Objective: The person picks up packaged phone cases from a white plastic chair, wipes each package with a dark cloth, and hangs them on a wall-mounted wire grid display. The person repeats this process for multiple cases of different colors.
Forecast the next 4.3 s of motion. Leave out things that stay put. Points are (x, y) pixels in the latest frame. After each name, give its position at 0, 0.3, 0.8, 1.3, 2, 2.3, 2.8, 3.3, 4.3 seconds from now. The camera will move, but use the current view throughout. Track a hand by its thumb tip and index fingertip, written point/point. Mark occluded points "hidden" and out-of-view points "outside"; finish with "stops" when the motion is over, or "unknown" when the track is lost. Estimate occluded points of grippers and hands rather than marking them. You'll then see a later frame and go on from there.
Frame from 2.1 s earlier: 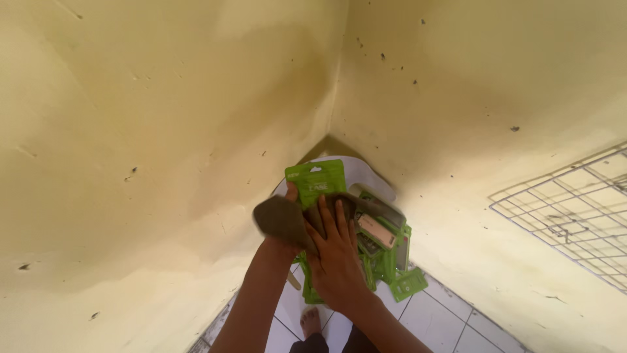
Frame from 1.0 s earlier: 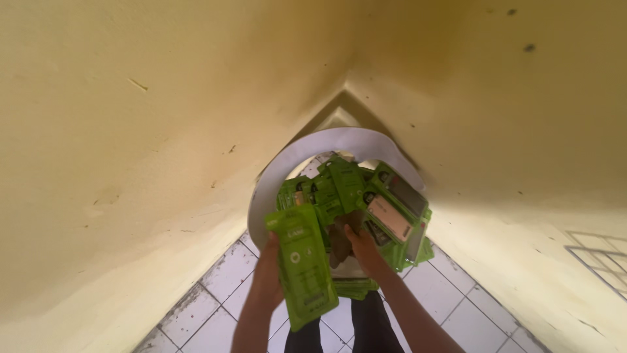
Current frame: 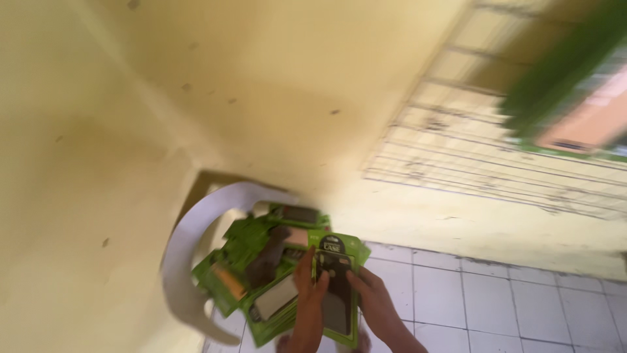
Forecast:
black phone case in green package: (335, 289) (472, 315) outside outside hidden hidden hidden hidden hidden
left hand: (324, 275)/(311, 252) (456, 317)/(437, 275) outside outside unknown
right hand: (348, 274)/(339, 268) (507, 309)/(489, 293) outside outside unknown

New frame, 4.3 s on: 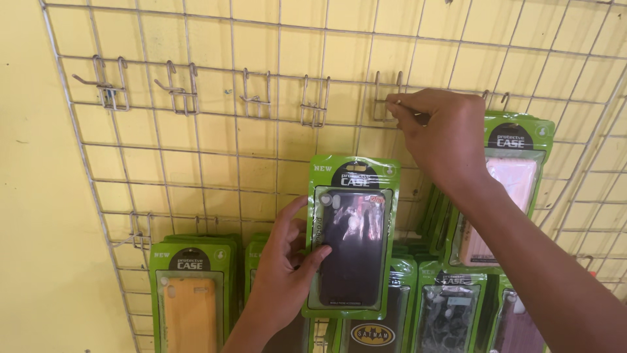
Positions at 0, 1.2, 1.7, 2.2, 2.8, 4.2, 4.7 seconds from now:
black phone case in green package: (352, 238) (355, 227) (388, 177) (380, 182) (376, 184) hidden hidden
left hand: (327, 250)/(309, 199) (330, 241)/(308, 189) (365, 194)/(355, 132) (362, 190)/(351, 135) (351, 206)/(344, 159) outside outside
right hand: (393, 105)/(394, 95) (406, 114)/(407, 79) (421, 149)/(428, 107) (406, 159)/(408, 118) (398, 176)/(406, 129) outside outside

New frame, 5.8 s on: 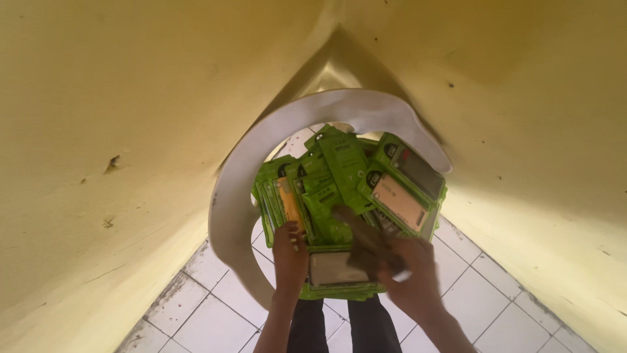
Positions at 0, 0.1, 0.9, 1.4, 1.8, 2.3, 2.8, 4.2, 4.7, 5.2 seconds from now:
dark wiping cloth: (370, 245) (383, 256) (421, 259) (463, 310) outside outside hidden hidden outside outside
black phone case in green package: (328, 211) (328, 211) (340, 204) (333, 292) outside outside outside outside hidden outside
left hand: (299, 236)/(295, 222) (306, 224)/(305, 211) (331, 206)/(340, 189) (294, 277)/(283, 255) outside/(304, 303) outside/(314, 341) outside unknown
right hand: (385, 265)/(392, 248) (411, 274)/(414, 261) (426, 278)/(433, 257) (463, 327)/(482, 286) outside outside unknown

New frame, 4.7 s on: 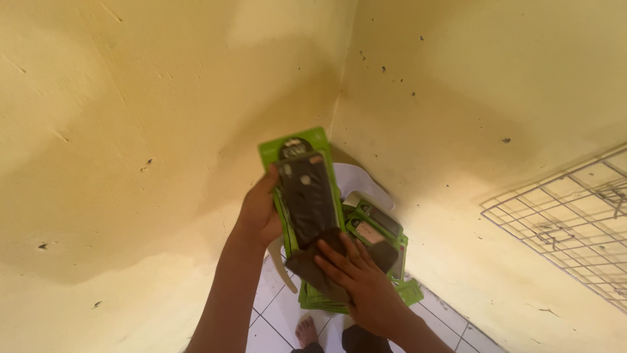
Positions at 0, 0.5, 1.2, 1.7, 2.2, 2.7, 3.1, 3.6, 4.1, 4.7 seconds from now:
dark wiping cloth: (333, 263) (355, 235) (402, 165) (313, 201) (310, 255) (331, 228) (326, 231) (349, 237) hidden hidden
black phone case in green package: (307, 201) (336, 228) (329, 237) (331, 236) (311, 214) (297, 254) (316, 278) (424, 302) outside hidden
left hand: (273, 165)/(303, 162) (329, 198)/(311, 174) (306, 185)/(335, 190) (297, 177)/(325, 176) (277, 173)/(302, 165) (264, 229)/(287, 225) (292, 249)/(311, 251) (415, 263)/(413, 245) outside unknown
right hand: (358, 291)/(323, 254) (351, 233)/(351, 207) (404, 186)/(401, 159) (320, 226)/(305, 198) (328, 280)/(309, 252) (337, 239)/(343, 223) (339, 248)/(342, 239) (431, 295)/(427, 282) outside unknown

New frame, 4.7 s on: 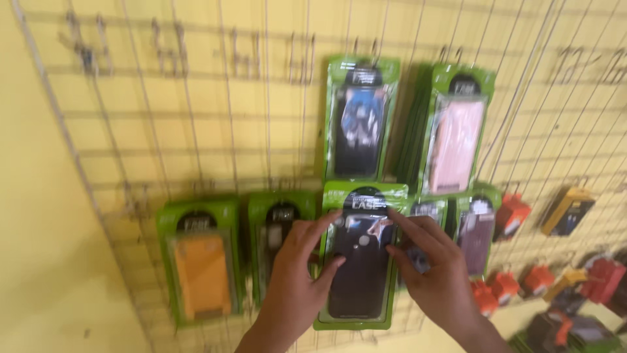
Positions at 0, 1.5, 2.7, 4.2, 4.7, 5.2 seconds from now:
black phone case in green package: (361, 257) (348, 139) (338, 134) hidden hidden hidden
left hand: (343, 261)/(338, 211) (324, 138)/(318, 97) (319, 141)/(319, 102) outside outside outside
right hand: (391, 252)/(391, 210) (379, 126)/(374, 85) (358, 142)/(363, 97) outside outside outside

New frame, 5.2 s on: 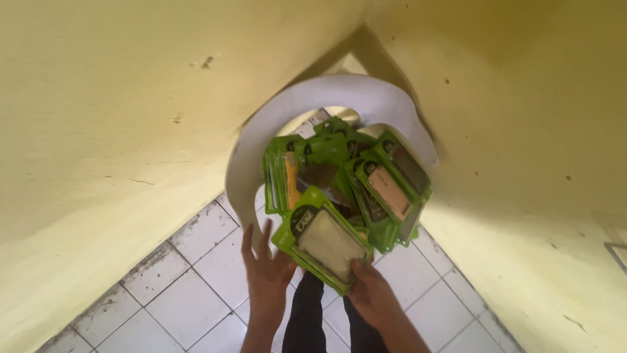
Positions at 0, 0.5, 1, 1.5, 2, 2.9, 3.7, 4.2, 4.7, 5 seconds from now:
dark wiping cloth: (323, 182) (322, 189) (344, 214) outside (487, 276) outside outside outside outside outside
beige phone case in green package: (325, 242) (248, 251) (246, 260) (335, 351) (345, 330) (345, 305) outside outside (298, 244) (301, 264)
left hand: (298, 262)/(263, 228) (243, 267)/(250, 258) (236, 271)/(245, 261) (311, 317)/(314, 263) (299, 314)/(327, 278) (269, 258)/(355, 241) outside/(438, 319) (354, 329)/(400, 304) (249, 223)/(300, 209) (250, 262)/(294, 229)
right hand: (359, 262)/(349, 254) (331, 205)/(342, 191) (368, 215)/(370, 199) outside (554, 291)/(485, 266) outside outside outside outside outside

